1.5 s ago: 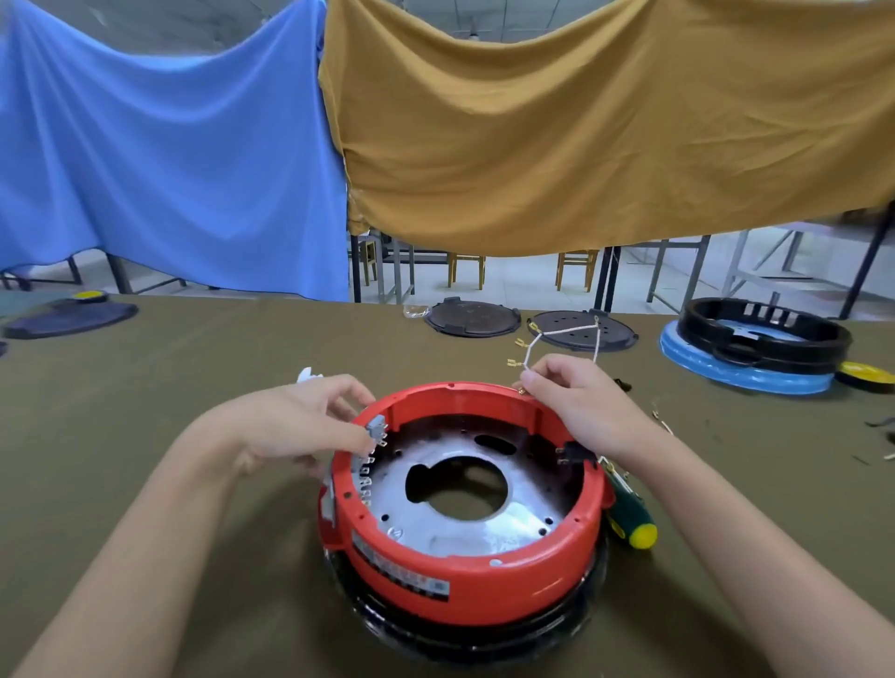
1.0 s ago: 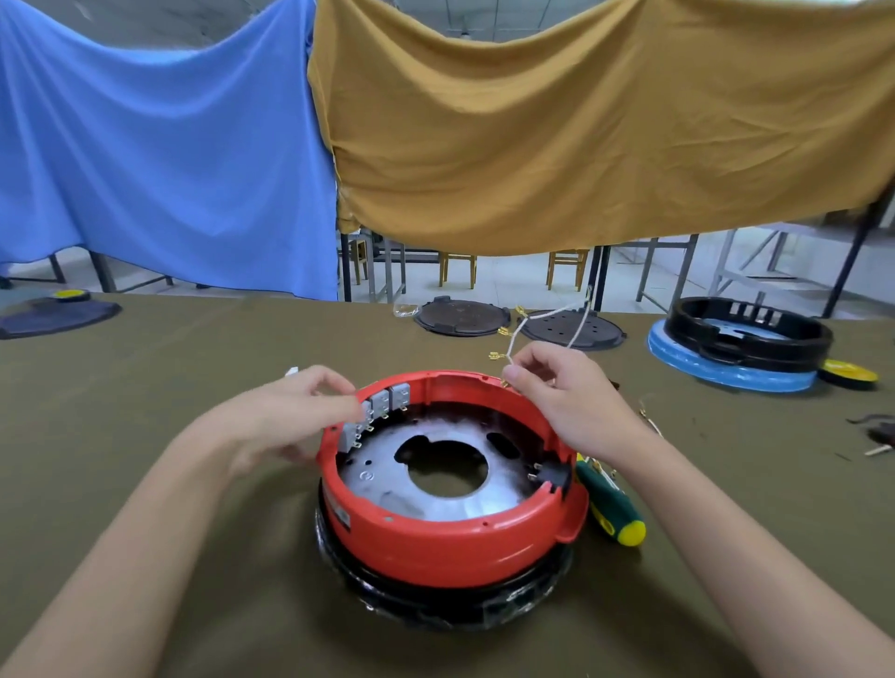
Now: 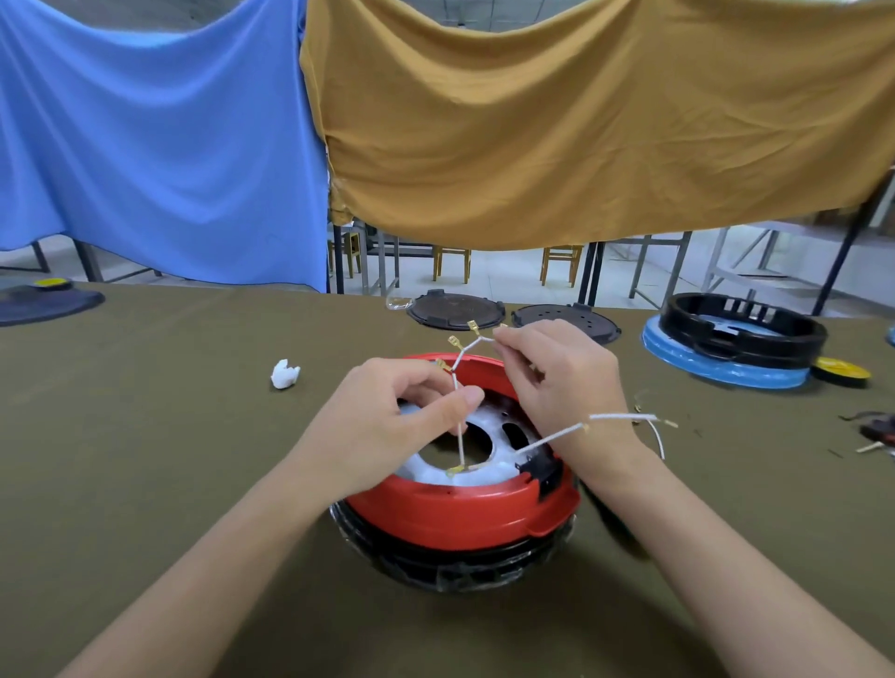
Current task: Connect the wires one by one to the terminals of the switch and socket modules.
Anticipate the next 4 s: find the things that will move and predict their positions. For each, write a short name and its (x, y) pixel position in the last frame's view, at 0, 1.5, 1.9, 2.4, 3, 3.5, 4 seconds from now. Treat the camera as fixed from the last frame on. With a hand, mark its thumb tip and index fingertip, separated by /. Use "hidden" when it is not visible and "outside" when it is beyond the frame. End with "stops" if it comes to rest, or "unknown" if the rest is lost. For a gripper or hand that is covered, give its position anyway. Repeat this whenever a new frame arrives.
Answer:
left hand: (481, 389)/(469, 415) (370, 421)/(408, 399) (426, 402)/(408, 401) (426, 437)/(426, 412) (424, 377)/(432, 376) (409, 440)/(408, 457) (427, 462)/(404, 472)
right hand: (508, 343)/(504, 335) (471, 375)/(473, 387) (481, 415)/(485, 426) (484, 426)/(492, 438) (436, 363)/(442, 377) (432, 428)/(435, 414) (430, 442)/(422, 432)

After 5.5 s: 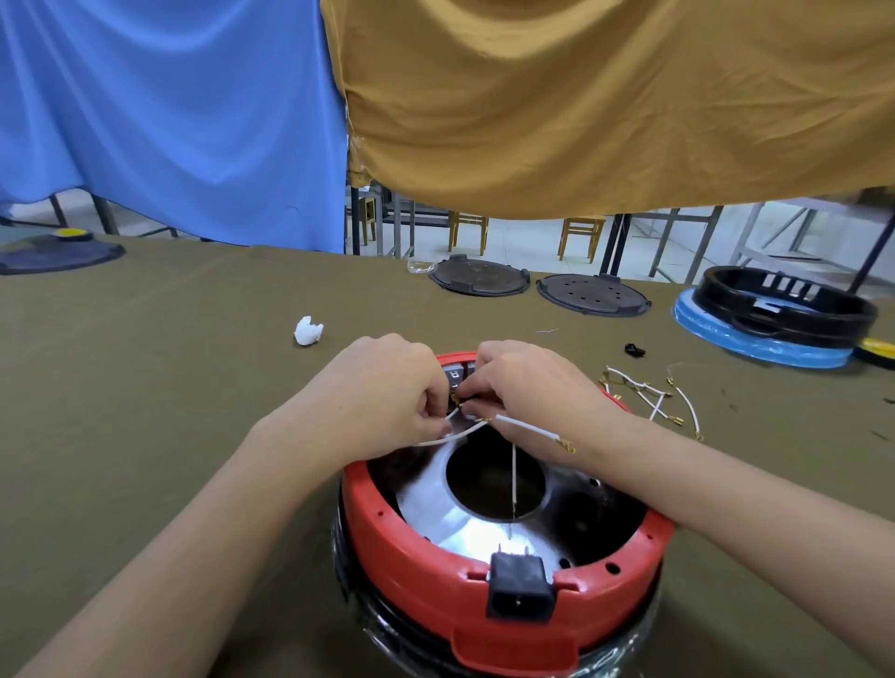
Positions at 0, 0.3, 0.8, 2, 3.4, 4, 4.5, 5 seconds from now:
left hand: (456, 412)/(434, 424) (455, 413)/(435, 424) (458, 409)/(438, 396) (464, 387)/(448, 360) (472, 400)/(466, 403) (468, 397)/(463, 403) (481, 396)/(493, 338) (486, 391)/(508, 351)
right hand: (454, 398)/(444, 395) (455, 397)/(444, 394) (452, 399)/(464, 395) (480, 389)/(492, 389) (485, 392)/(480, 402) (486, 388)/(482, 399) (485, 388)/(487, 396) (483, 385)/(486, 388)

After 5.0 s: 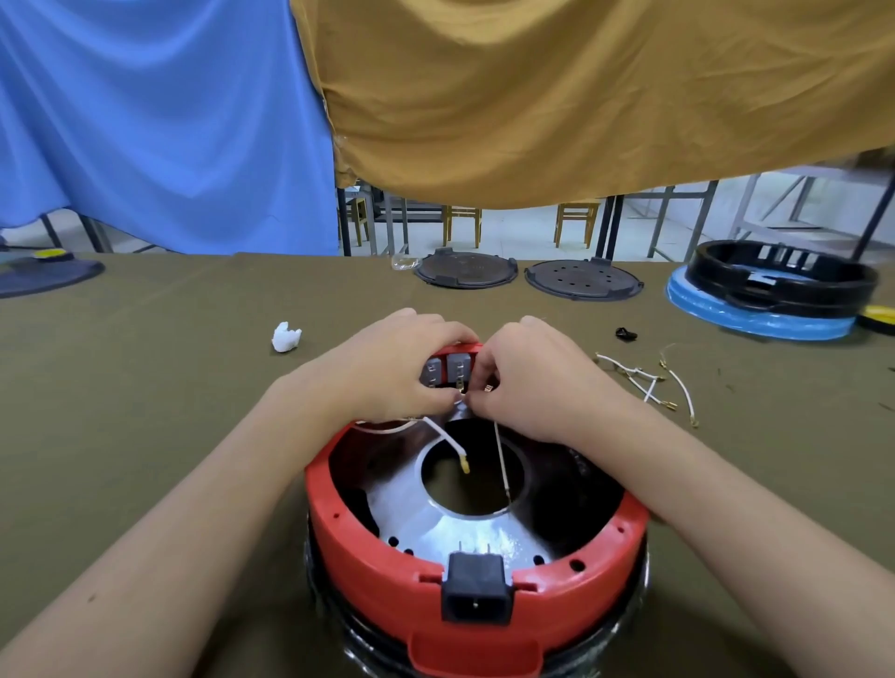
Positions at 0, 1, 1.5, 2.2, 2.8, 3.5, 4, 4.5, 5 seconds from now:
left hand: (465, 388)/(486, 344) (462, 387)/(476, 347) (466, 390)/(489, 342) (452, 406)/(470, 354) (460, 410)/(475, 406) stops
right hand: (459, 382)/(464, 385) (468, 377)/(467, 382) (458, 385)/(467, 370) (453, 406)/(455, 404) (499, 367)/(491, 359) (455, 420)/(482, 399) (469, 420)/(486, 408) (473, 421)/(485, 434) (481, 413)/(491, 424)

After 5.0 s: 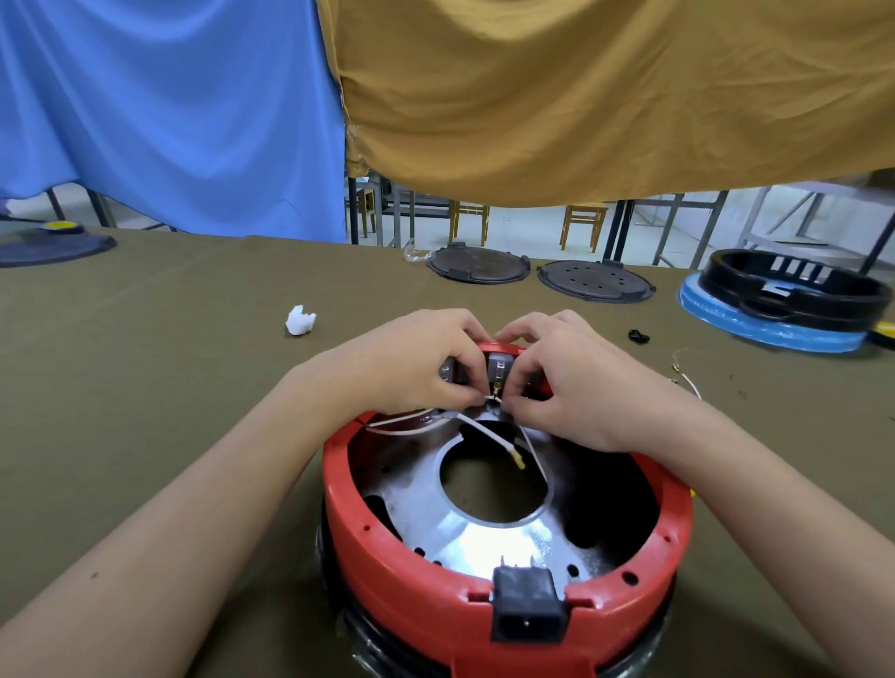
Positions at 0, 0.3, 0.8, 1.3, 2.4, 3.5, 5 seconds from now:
left hand: (483, 398)/(488, 400) (482, 399)/(486, 400) (482, 398)/(487, 402) (483, 397)/(486, 400) (484, 399)/(493, 398) (492, 397)/(492, 345) (488, 392)/(503, 347)
right hand: (499, 404)/(508, 416) (493, 412)/(504, 422) (484, 411)/(510, 419) (489, 403)/(499, 393) (493, 402)/(496, 412) (495, 407)/(514, 412) (490, 405)/(515, 389)

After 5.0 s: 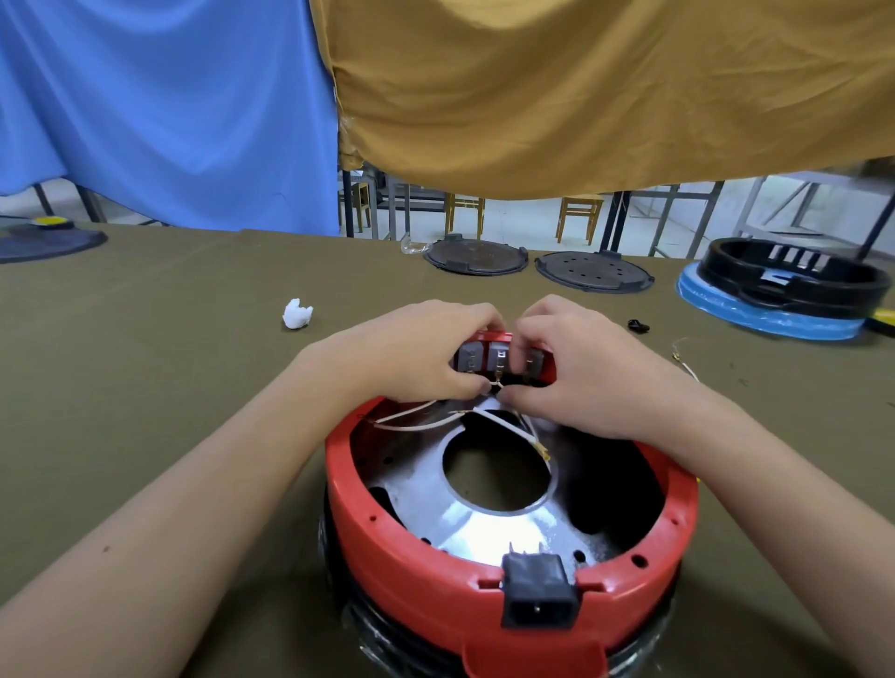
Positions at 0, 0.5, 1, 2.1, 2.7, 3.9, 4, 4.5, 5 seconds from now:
left hand: (490, 382)/(504, 338) (486, 392)/(507, 357) (496, 405)/(490, 403) (496, 403)/(488, 404) (491, 403)/(488, 404) (492, 401)/(486, 401) (494, 401)/(491, 392) (493, 391)/(498, 345) (495, 389)/(504, 340)
right hand: (492, 396)/(517, 379) (500, 403)/(526, 409) (505, 399)/(510, 409) (492, 386)/(522, 364) (495, 391)/(531, 365) (493, 382)/(528, 363) (492, 381)/(526, 359) (479, 413)/(498, 345) (492, 394)/(488, 343)

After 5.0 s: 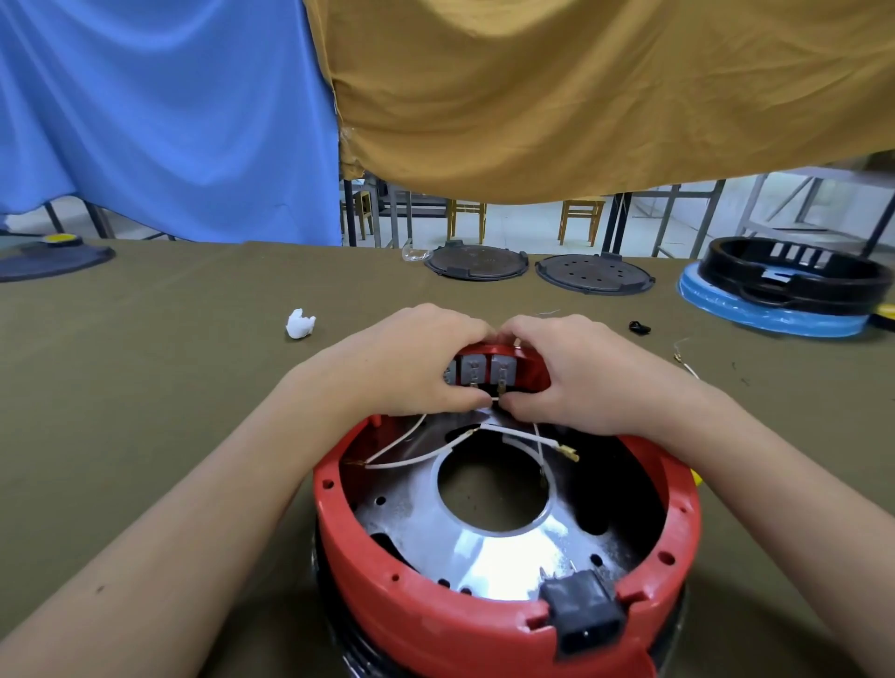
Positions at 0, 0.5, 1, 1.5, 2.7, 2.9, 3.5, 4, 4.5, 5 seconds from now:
left hand: (495, 393)/(503, 345) (477, 392)/(499, 343) (479, 388)/(491, 348) (473, 395)/(471, 357) (450, 380)/(448, 360) (438, 397)/(449, 360) (439, 383)/(448, 356) (410, 395)/(412, 369) (417, 350)/(412, 332) (439, 340)/(443, 326)
right hand: (492, 399)/(487, 349) (482, 402)/(494, 352) (478, 393)/(503, 356) (475, 397)/(499, 365) (468, 377)/(465, 366) (462, 396)/(467, 370) (457, 403)/(478, 373) (523, 339)/(532, 347) (457, 380)/(425, 370) (437, 388)/(414, 388)

